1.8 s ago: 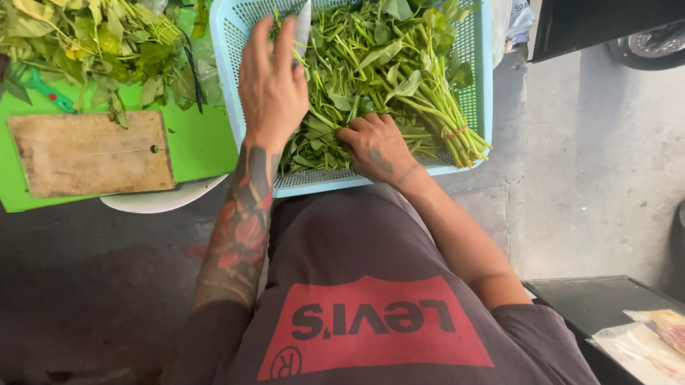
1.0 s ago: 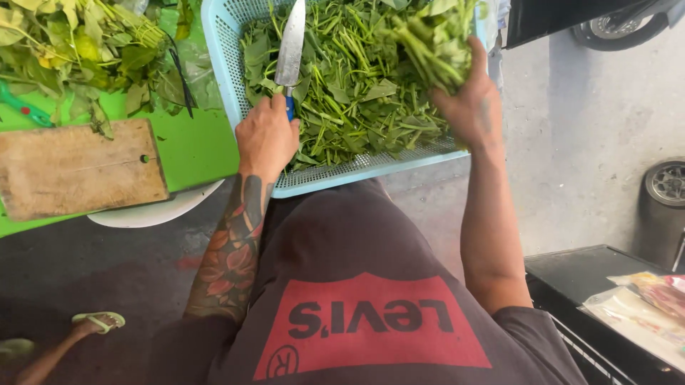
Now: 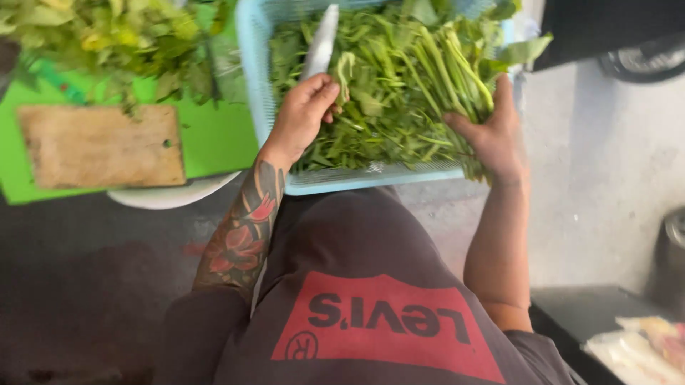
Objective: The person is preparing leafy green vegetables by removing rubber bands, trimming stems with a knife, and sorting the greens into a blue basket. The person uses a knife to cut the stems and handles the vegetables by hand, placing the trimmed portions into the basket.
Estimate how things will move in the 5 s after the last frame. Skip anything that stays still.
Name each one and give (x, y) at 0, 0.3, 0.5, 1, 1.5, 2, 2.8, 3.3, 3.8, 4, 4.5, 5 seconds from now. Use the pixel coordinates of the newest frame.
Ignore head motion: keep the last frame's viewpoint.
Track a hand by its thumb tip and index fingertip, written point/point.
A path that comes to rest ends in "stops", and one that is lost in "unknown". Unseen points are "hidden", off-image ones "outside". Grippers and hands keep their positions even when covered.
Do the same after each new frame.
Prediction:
rubber-banded bunch of water spinach: (462, 91) (428, 69) (436, 69) (431, 99) (407, 125) (402, 105) (387, 100) (388, 117) (386, 110) (383, 120) (385, 109) (376, 104)
left hand: (336, 89)/(341, 101) (167, 40)/(125, 27) (263, 85)/(254, 79) (329, 115)/(326, 104) (409, 91)/(402, 84) (421, 99)/(421, 94) (415, 118)/(411, 128) (372, 63)/(368, 64) (345, 93)/(355, 104) (372, 79)/(376, 67) (373, 112)/(372, 116) (371, 121)/(371, 109)
right hand: (446, 114)/(477, 81) (420, 100)/(449, 67) (422, 98)/(451, 47) (445, 82)/(443, 66) (419, 85)/(392, 90) (437, 80)/(402, 85) (452, 75)/(409, 78) (400, 88)/(405, 87) (409, 86)/(414, 89) (387, 95)/(395, 85) (390, 96)/(392, 88) (387, 103)/(401, 91)

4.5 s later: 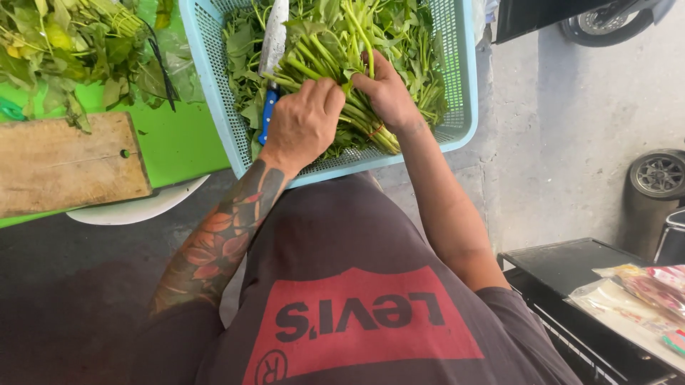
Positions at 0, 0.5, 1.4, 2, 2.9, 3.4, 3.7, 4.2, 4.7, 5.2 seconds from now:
rubber-banded bunch of water spinach: (347, 91) (338, 86) (338, 82) (340, 88) (341, 87) (338, 77) (335, 69) (341, 71) (414, 59) (374, 69)
left hand: (334, 94)/(333, 99) (335, 105)/(334, 92) (342, 96)/(334, 104) (336, 111)/(333, 121) (328, 114)/(327, 119) (352, 104)/(354, 98) (360, 112)/(361, 96) (175, 32)/(184, 43) (221, 75)/(226, 75) (258, 97)/(252, 85)
right hand: (351, 77)/(352, 67) (349, 84)/(362, 70) (347, 95)/(348, 73) (350, 93)/(354, 77) (355, 88)/(365, 72) (362, 115)/(359, 91) (358, 113)/(356, 89) (358, 127)/(380, 74) (417, 108)/(406, 75) (381, 115)/(398, 68)

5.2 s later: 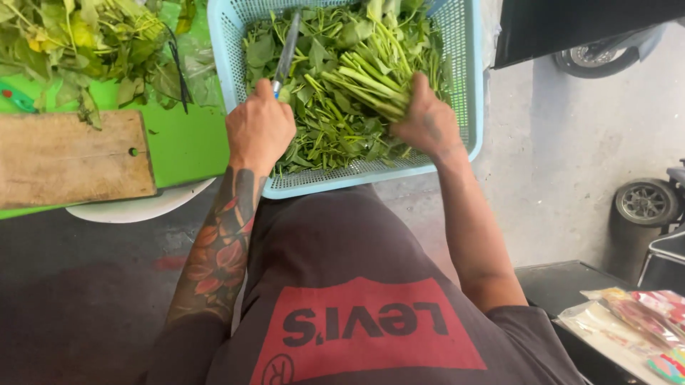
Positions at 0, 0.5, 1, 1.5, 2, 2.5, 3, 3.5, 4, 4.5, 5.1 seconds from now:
blue-handled kitchen knife: (281, 75) (355, 108) (376, 88) (352, 112) (336, 112) (353, 121) (364, 94) (339, 125) (231, 117) (110, 139) (96, 121)
rubber-banded bunch of water spinach: (387, 88) (381, 93) (388, 99) (407, 109) (401, 96) (378, 88) (384, 89) (429, 110) (291, 47) (124, 11) (158, 14)
left hand: (276, 107)/(270, 95) (341, 135)/(336, 119) (357, 111)/(359, 97) (328, 139)/(332, 121) (315, 156)/(309, 137) (323, 155)/(324, 140) (339, 123)/(343, 115) (325, 151)/(316, 148) (229, 162)/(223, 146) (117, 166)/(102, 159) (264, 93)/(249, 72)
right hand: (391, 131)/(409, 88) (372, 115)/(395, 78) (383, 106)/(392, 94) (379, 109)/(408, 85) (397, 125)/(418, 102) (377, 117)/(392, 108) (381, 104)/(392, 97) (433, 105)/(415, 92) (283, 48)/(263, 29) (134, 48)/outside (388, 93)/(405, 68)

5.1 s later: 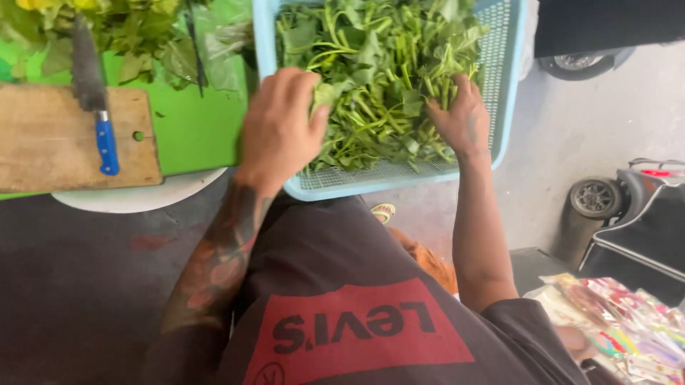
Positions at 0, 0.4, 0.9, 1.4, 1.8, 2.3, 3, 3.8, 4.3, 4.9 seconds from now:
left hand: (325, 99)/(315, 77) (392, 99)/(404, 83) (391, 113)/(403, 97) (426, 126)/(439, 86) (417, 105)/(424, 71) (391, 92)/(393, 62) (177, 8)/outside (380, 106)/(379, 73) (427, 89)/(441, 73) (428, 90)/(429, 94)
right hand: (432, 102)/(452, 79) (436, 116)/(459, 82) (450, 105)/(461, 71) (448, 131)/(459, 106) (424, 103)/(440, 71) (412, 91)/(435, 59) (388, 97)/(402, 84) (461, 118)/(483, 94) (471, 119)/(476, 103) (494, 125)/(498, 112)

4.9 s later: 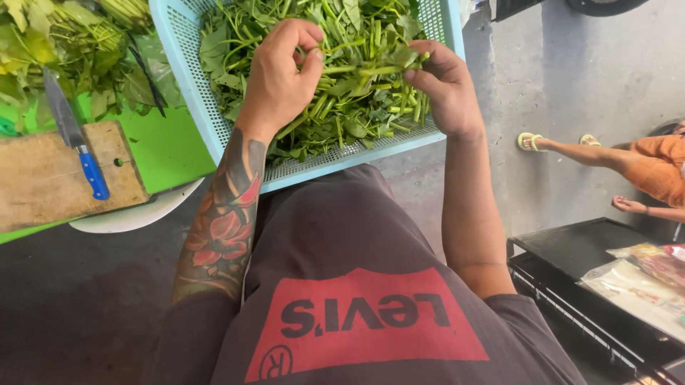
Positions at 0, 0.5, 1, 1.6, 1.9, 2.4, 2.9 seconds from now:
single leafy green stem: (375, 70) (324, 30) (306, 56) (268, 64) (252, 79) (286, 93) hidden
left hand: (314, 52)/(313, 56) (312, 46)/(317, 48) (292, 62)/(299, 64) (256, 63)/(260, 68) (237, 80)/(244, 81) (277, 89)/(285, 93) (323, 45)/(329, 45)
right hand: (406, 73)/(404, 57) (382, 54)/(379, 52) (306, 82)/(311, 84) (281, 89)/(280, 77) (282, 104)/(280, 96) (294, 146)/(298, 131) (345, 143)/(351, 143)

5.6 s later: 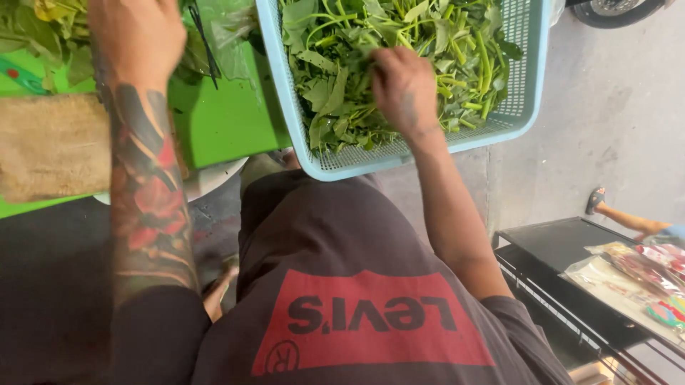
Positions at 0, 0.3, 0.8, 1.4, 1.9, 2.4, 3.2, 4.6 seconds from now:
small handful of green leaves: hidden hidden hidden hidden (390, 66) (399, 89) (398, 103) hidden
left hand: outside (304, 27)/(302, 28) (317, 23)/(319, 22) (331, 71)/(325, 69) (323, 66)/(331, 48) (330, 126)/(319, 121) (348, 127)/(335, 121) unknown
right hand: (374, 63)/(370, 59) (446, 57)/(442, 47) (442, 61)/(459, 40) (372, 88)/(382, 82) (389, 81)/(397, 89) (398, 78)/(395, 110) (399, 102)/(392, 118) (346, 107)/(370, 46)

